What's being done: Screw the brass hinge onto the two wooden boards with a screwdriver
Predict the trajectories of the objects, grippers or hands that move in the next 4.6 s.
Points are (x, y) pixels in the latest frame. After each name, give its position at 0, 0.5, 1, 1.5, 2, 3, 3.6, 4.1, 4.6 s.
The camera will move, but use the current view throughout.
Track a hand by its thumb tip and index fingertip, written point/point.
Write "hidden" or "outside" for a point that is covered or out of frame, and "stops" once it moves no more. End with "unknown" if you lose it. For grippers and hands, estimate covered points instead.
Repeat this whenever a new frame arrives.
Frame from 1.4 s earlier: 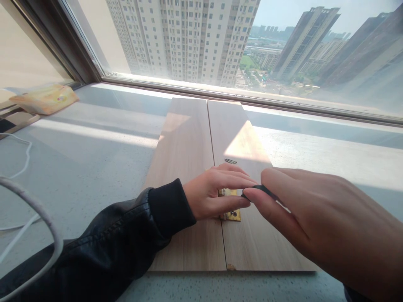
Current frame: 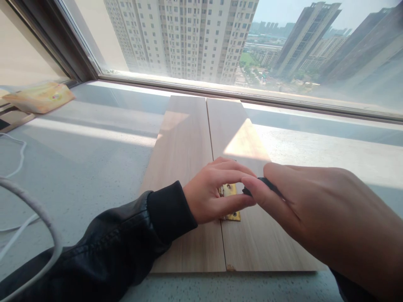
black-handled screwdriver: (251, 190) (252, 188) (251, 188) (249, 185) (248, 178) (250, 188) (249, 189) (258, 194) (253, 184)
left hand: (259, 202)/(261, 190) (261, 200)/(260, 193) (260, 201)/(265, 194) (258, 197)/(255, 195) (255, 196)/(254, 192) (259, 198)/(255, 195) (260, 205)/(261, 195) (216, 142)/(217, 147) (216, 148)/(218, 152)
right hand: (252, 181)/(278, 204) (251, 181)/(292, 199) (255, 184)/(275, 201) (252, 184)/(290, 202) (247, 187)/(275, 199) (248, 179)/(284, 201) (253, 189)/(285, 206) (270, 200)/(267, 197) (252, 184)/(249, 177)

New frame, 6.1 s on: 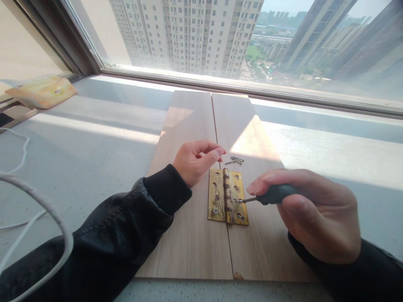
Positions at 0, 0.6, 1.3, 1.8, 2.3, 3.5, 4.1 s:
black-handled screwdriver: (268, 196) (283, 206) (266, 201) (282, 204) (319, 197) (269, 215) (270, 164)
small metal screw: (239, 201) (237, 201) (236, 201) (237, 202) (239, 201) hidden (245, 161)
right hand: (286, 199)/(265, 183) (292, 185)/(280, 203) (292, 204)/(272, 192) (330, 208)/(282, 198) (302, 170)/(291, 200) (254, 209)/(257, 216) (256, 160)/(251, 159)

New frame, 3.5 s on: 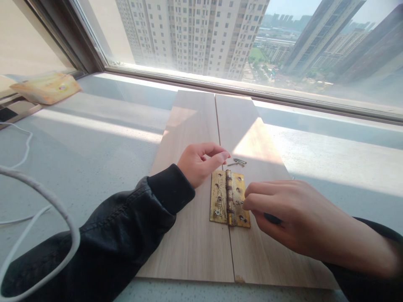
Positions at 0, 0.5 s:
black-handled screwdriver: (272, 218) (273, 167)
right hand: (257, 211)/(260, 219) (259, 162)/(254, 161)

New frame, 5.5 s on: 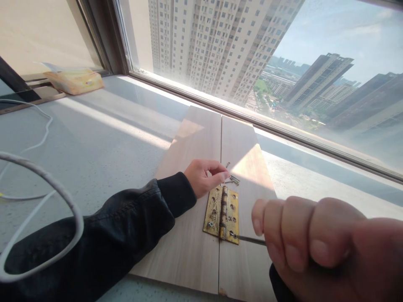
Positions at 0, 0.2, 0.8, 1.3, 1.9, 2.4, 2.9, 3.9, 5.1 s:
black-handled screwdriver: hidden (247, 226) (235, 217) (224, 217) (221, 219) (228, 221) (227, 221) (240, 234) (229, 220)
left hand: (228, 175)/(228, 178) (227, 175)/(228, 177) (227, 175)/(229, 177) (227, 175)/(229, 177) (227, 175)/(229, 177) (227, 176)/(228, 177) (232, 181)/(236, 181) (248, 236)/(243, 227) (242, 218)/(207, 220)

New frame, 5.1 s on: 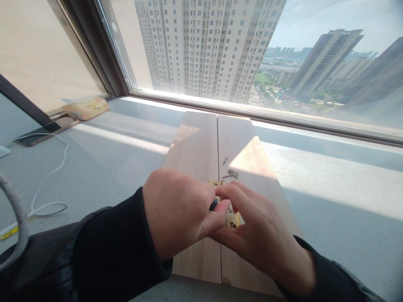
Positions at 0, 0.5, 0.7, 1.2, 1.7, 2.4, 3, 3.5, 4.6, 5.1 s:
black-handled screwdriver: (213, 205) (218, 218) (216, 214) (212, 213) (214, 217) (209, 209) (212, 207) (217, 214) (223, 211) (215, 212)
left hand: (224, 201)/(195, 208) (215, 218)/(227, 214) (216, 210)/(212, 210) (216, 217)/(199, 221) (224, 220)/(208, 213) (225, 221)/(213, 206) (213, 211)/(217, 207) (223, 223)/(230, 204) (231, 223)/(225, 208) (236, 233)/(217, 207)
right hand: (214, 215)/(219, 200) (208, 216)/(216, 217) (206, 220)/(208, 210) (210, 218)/(211, 210) (203, 221)/(209, 202) (203, 224)/(204, 199) (210, 218)/(207, 204) (213, 216)/(210, 207) (214, 217)/(217, 208) (212, 216)/(215, 207)

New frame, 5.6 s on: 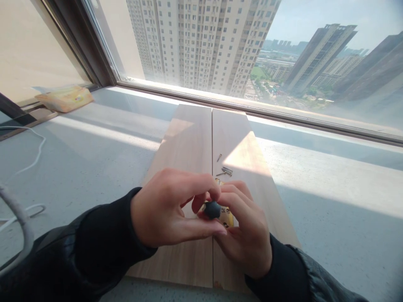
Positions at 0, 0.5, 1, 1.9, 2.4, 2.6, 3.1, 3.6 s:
black-handled screwdriver: (212, 210) (207, 220) (213, 216) (204, 209) (206, 214) (208, 212) (209, 212) (199, 185)
left hand: (221, 225)/(216, 206) (225, 246)/(210, 217) (220, 230)/(209, 212) (209, 218)/(212, 208) (206, 216)/(214, 214) (217, 225)/(201, 208) (214, 226)/(205, 212) (210, 195)/(199, 186)
right hand: (205, 217)/(206, 207) (204, 218)/(206, 215) (205, 221)/(210, 208) (206, 217)/(202, 201) (206, 220)/(198, 207) (202, 220)/(207, 203) (200, 226)/(204, 202) (208, 210)/(207, 196)

